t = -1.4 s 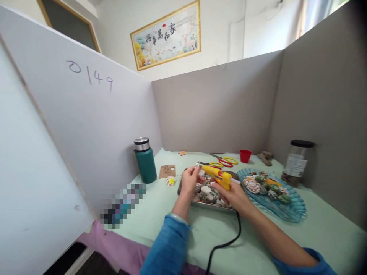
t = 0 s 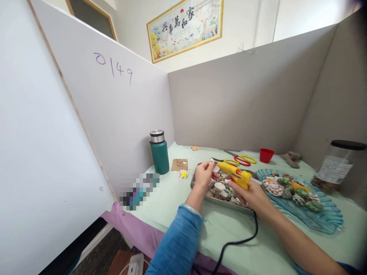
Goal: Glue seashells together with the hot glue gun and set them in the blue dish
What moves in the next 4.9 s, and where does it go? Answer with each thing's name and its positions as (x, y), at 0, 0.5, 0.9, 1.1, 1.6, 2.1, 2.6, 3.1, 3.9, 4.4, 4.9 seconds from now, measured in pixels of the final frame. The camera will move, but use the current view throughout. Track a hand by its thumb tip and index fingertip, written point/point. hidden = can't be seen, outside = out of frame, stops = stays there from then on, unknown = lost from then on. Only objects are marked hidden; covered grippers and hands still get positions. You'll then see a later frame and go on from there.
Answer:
yellow hot glue gun: (236, 174) (236, 173) (238, 173) (235, 173) (237, 172) (237, 171) (238, 172) (236, 172) (236, 173) (236, 173) (233, 184)
right hand: (228, 181)/(226, 179) (228, 181)/(226, 180) (228, 181)/(227, 179) (228, 181)/(226, 179) (230, 179)/(227, 179) (230, 179)/(228, 179) (230, 179)/(227, 178) (229, 180)/(226, 178) (228, 180)/(226, 177) (229, 180)/(226, 177) (234, 187)/(236, 185)

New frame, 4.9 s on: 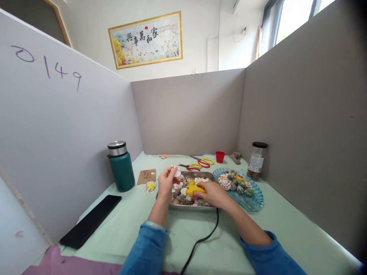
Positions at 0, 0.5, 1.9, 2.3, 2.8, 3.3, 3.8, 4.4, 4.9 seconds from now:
white seashell piece: (177, 172) (190, 176) (190, 179) (192, 182) stops
left hand: (178, 168)/(177, 170) (191, 174)/(189, 173) (189, 174)/(189, 176) (194, 179)/(193, 177) stops
right hand: (196, 191)/(198, 188) (197, 178)/(195, 181) (195, 180)/(195, 183) (197, 180)/(197, 185) (197, 180)/(197, 185) (197, 180)/(198, 187) (197, 180)/(197, 187) (194, 181)/(196, 187) (194, 182)/(198, 192)

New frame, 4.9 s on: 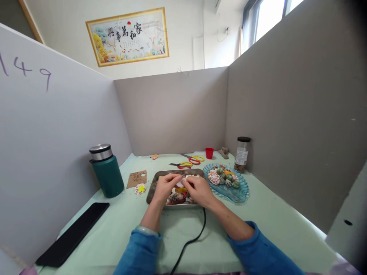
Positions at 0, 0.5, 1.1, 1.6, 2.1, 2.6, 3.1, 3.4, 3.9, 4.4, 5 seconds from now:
yellow hot glue gun: (182, 190) (184, 187) (191, 165) (190, 169) (186, 174) stops
white seashell piece: (181, 183) (170, 172) stops
left hand: (182, 177)/(183, 177) (171, 170)/(170, 171) (169, 170)/(166, 172) (169, 169)/(168, 173) (169, 169)/(169, 172) (169, 169)/(170, 173) (171, 170)/(172, 174) (171, 170)/(171, 173) (170, 170)/(171, 172) stops
right hand: (183, 180)/(188, 190) (183, 195)/(187, 187) (193, 167)/(192, 171) (186, 177)/(185, 177) (181, 182)/(182, 184) stops

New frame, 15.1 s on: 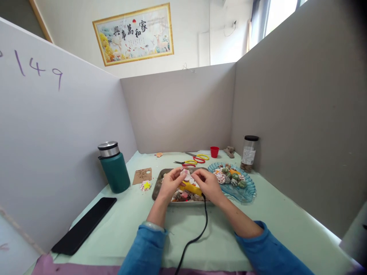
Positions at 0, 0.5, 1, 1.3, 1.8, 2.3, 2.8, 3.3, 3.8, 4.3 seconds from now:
white seashell piece: (186, 174) (188, 179) (186, 182) (184, 178) (187, 179) (187, 180) (186, 180) (186, 177) (189, 174) (188, 176)

